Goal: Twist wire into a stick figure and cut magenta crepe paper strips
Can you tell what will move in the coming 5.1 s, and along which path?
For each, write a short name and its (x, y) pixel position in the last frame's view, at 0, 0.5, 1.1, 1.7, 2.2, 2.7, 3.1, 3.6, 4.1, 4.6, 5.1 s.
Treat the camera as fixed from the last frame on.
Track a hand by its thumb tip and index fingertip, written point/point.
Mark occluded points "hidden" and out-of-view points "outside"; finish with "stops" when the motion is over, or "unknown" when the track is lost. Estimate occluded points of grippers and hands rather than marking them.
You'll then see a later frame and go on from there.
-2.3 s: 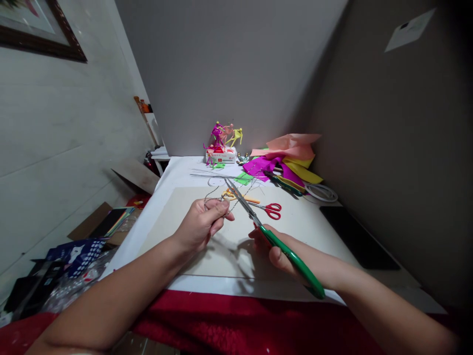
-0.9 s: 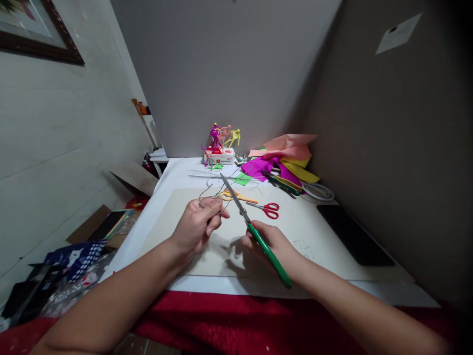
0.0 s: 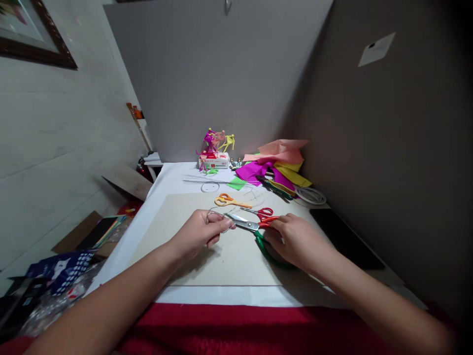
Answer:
large scissors with red and green handles: (257, 229) (267, 224) stops
twisted wire stick figure: (225, 219) (234, 220) (237, 240) (233, 241) (230, 242) (234, 238) (235, 237) (236, 238) (237, 233) stops
left hand: (234, 222)/(234, 231) (233, 219)/(234, 227) (238, 224)/(227, 243) (233, 217)/(225, 237) (236, 222)/(229, 239) (234, 225)/(229, 240) (237, 229)/(230, 243) (241, 237)/(236, 253) (239, 232)/(237, 243) (240, 229)/(239, 239) (240, 227)/(239, 239)
right hand: (268, 235)/(269, 234) (244, 220)/(244, 232) (247, 238)/(247, 239) (245, 225)/(247, 227) (244, 230)/(246, 230) (249, 219)/(251, 219) (247, 220)/(251, 220) (241, 231)/(248, 218) (254, 215)/(245, 213) stops

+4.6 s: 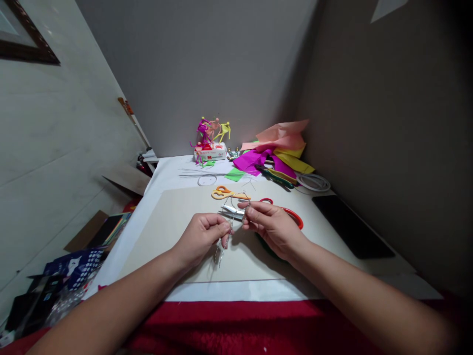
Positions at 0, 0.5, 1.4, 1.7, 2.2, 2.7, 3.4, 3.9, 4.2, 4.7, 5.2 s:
large scissors with red and green handles: (262, 225) (262, 225) (262, 225) (262, 225) (262, 225) (262, 225) (262, 225) (256, 222) (253, 218) (258, 200) (228, 230)
twisted wire stick figure: (231, 228) (231, 224) (233, 231) (233, 235) (230, 238) (225, 241) (224, 241) (212, 210) (199, 196) (170, 177) (170, 181)
left hand: (234, 224)/(234, 234) (234, 222)/(233, 235) (236, 226)/(235, 238) (237, 230)/(235, 243) (231, 217)/(230, 239) (230, 240)/(220, 265) (225, 238)/(207, 257) (214, 207)/(205, 233) (201, 194)/(199, 213) (176, 178)/(177, 197) (175, 185)/(186, 213)
right hand: (247, 210)/(239, 205) (246, 210)/(239, 206) (238, 225)/(233, 209) (235, 237)/(233, 210) (233, 247)/(223, 217) (228, 246)/(219, 229) (224, 251)/(220, 232) (271, 234)/(272, 222) (273, 232)/(268, 220) (282, 221)/(245, 215) (231, 262)/(237, 251)

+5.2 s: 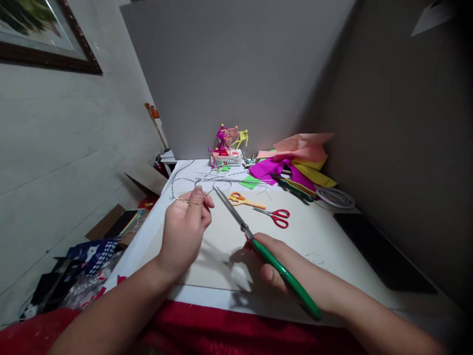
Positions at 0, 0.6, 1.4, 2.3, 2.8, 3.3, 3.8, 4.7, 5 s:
large scissors with red and green handles: (253, 240) (254, 240) (253, 239) (255, 238) (255, 238) (253, 238) (254, 238) (261, 231) (272, 232)
twisted wire stick figure: (197, 185) (218, 197) (222, 198) (221, 197) (221, 197) (223, 198) (225, 198) (229, 210) (254, 252)
left hand: (201, 189)/(209, 217) (223, 201)/(231, 223) (225, 199)/(231, 223) (226, 198)/(230, 225) (226, 197)/(230, 224) (227, 198)/(230, 225) (226, 198)/(229, 223) (233, 207)/(223, 229) (255, 252)/(236, 271)
right hand: (251, 272)/(254, 261) (266, 265)/(244, 257) (242, 255)/(246, 260) (267, 258)/(244, 259) (266, 258)/(243, 255) (245, 253)/(245, 257) (241, 251)/(250, 259) (270, 239)/(267, 231) (268, 227)/(258, 225)

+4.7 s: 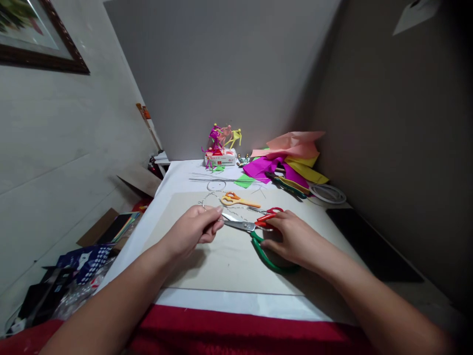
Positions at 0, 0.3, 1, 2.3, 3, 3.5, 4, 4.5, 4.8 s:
twisted wire stick figure: (222, 210) (248, 251) (247, 247) (243, 245) (240, 244) (236, 239) (243, 245) (246, 238) (242, 242)
left hand: (225, 207)/(216, 230) (248, 251)/(230, 272) (249, 233)/(242, 254) (244, 223)/(238, 256) (245, 229)/(239, 254) (236, 223)/(231, 246) (247, 239)/(232, 259) (245, 231)/(242, 250) (245, 231)/(238, 251)
right hand: (264, 237)/(262, 230) (261, 225)/(251, 224) (254, 237)/(257, 237) (246, 244)/(246, 252) (244, 248)/(241, 254) (241, 262)/(239, 261) (251, 235)/(248, 233) (257, 225)/(256, 222) (254, 236)/(259, 236)

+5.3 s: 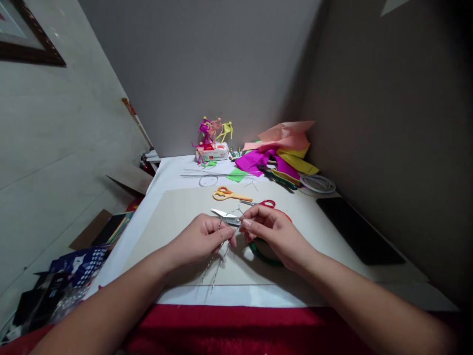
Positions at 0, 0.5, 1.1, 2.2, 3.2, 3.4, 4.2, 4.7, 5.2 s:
twisted wire stick figure: (230, 235) (236, 232) (234, 231) (235, 233) (231, 241) (228, 237) (198, 209) (196, 204) (195, 205)
left hand: (238, 230)/(236, 247) (241, 225)/(236, 244) (233, 216)/(248, 239) (243, 246)/(239, 262) (234, 228)/(223, 257) (233, 222)/(227, 245) (201, 194)/(206, 204) (194, 196)/(198, 202) (195, 195)/(197, 202)
right hand: (243, 222)/(244, 221) (248, 216)/(249, 217) (249, 217)/(251, 215) (237, 236)/(240, 229) (234, 256)/(230, 257) (231, 256)/(232, 259) (266, 189)/(256, 184) (250, 182)/(251, 184) (252, 183)/(254, 185)

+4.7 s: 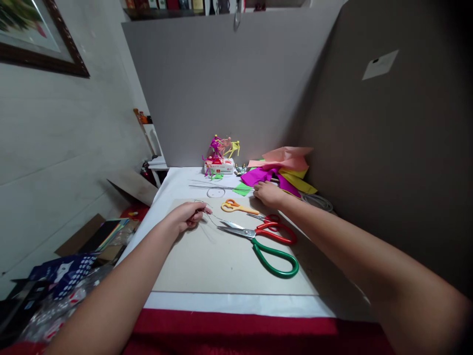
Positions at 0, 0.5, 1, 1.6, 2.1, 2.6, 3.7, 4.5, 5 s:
right hand: (257, 197)/(258, 199) (259, 198)/(260, 200) (296, 250)/(286, 253) (209, 184)/(208, 181) (210, 185)/(209, 181) (212, 176)/(211, 172) (225, 179)/(226, 176) (302, 272)/(284, 266) (261, 198)/(259, 198)

